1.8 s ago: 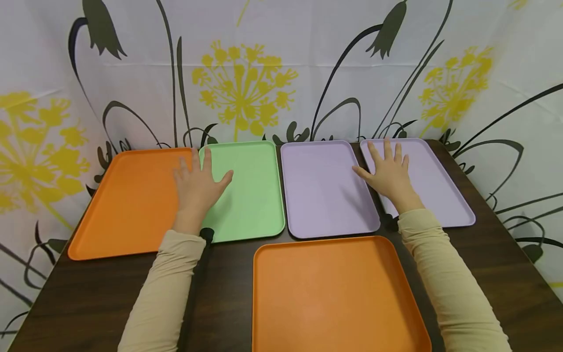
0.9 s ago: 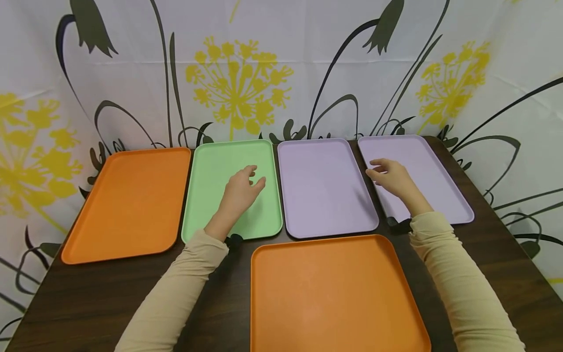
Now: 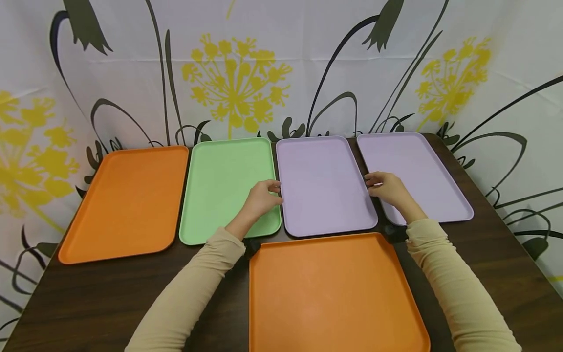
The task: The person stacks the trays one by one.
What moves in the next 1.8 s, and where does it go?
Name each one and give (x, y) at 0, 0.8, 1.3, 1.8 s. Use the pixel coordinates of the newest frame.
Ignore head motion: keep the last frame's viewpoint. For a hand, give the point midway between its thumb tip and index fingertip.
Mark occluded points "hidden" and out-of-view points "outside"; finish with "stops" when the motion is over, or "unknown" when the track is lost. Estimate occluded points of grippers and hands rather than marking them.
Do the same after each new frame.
right hand: (354, 184) (354, 190) (361, 187) (398, 181)

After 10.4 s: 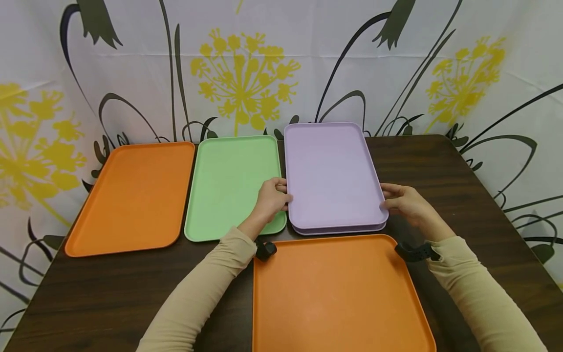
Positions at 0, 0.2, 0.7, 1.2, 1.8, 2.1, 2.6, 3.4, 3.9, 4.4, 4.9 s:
left hand: (280, 189) (281, 190) (281, 191) (282, 193) (281, 195) (281, 196) (265, 194) (202, 184) (181, 188) (180, 192) (184, 197)

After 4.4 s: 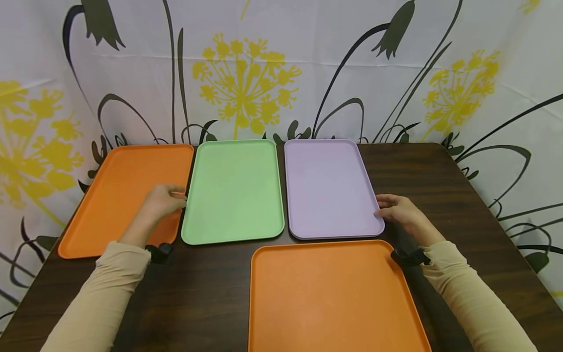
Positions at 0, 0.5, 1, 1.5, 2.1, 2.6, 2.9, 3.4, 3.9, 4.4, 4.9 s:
light green tray: (234, 190) (236, 189) (238, 191) (237, 190) (235, 188) (234, 186) (232, 182) (234, 182) (232, 182) (231, 181) (234, 177)
right hand: (361, 205) (361, 205) (361, 205) (362, 205) (361, 205) (361, 204) (362, 204) (361, 204) (361, 203) (363, 195) (355, 173)

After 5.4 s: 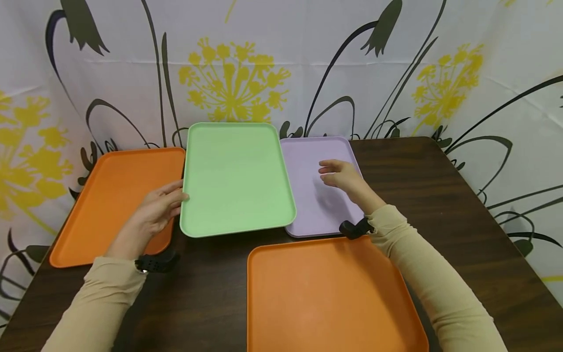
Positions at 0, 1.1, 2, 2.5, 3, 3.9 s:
light green tray: (237, 177) (260, 178) (291, 170) (307, 175) (317, 178) (320, 183)
left hand: (179, 187) (203, 188) (235, 185) (251, 188) (262, 190) (266, 193)
right hand: (309, 171) (297, 183) (327, 174) (339, 178) (345, 182) (351, 185)

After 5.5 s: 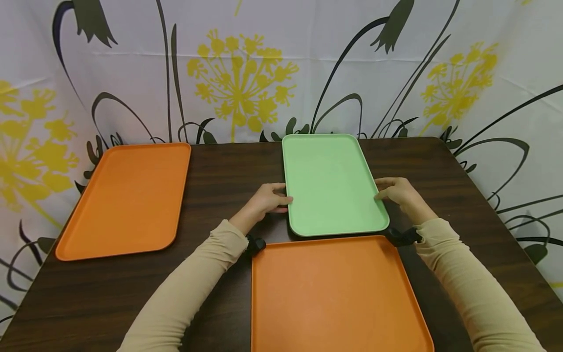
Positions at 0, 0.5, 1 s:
left hand: (279, 191) (278, 192) (254, 196)

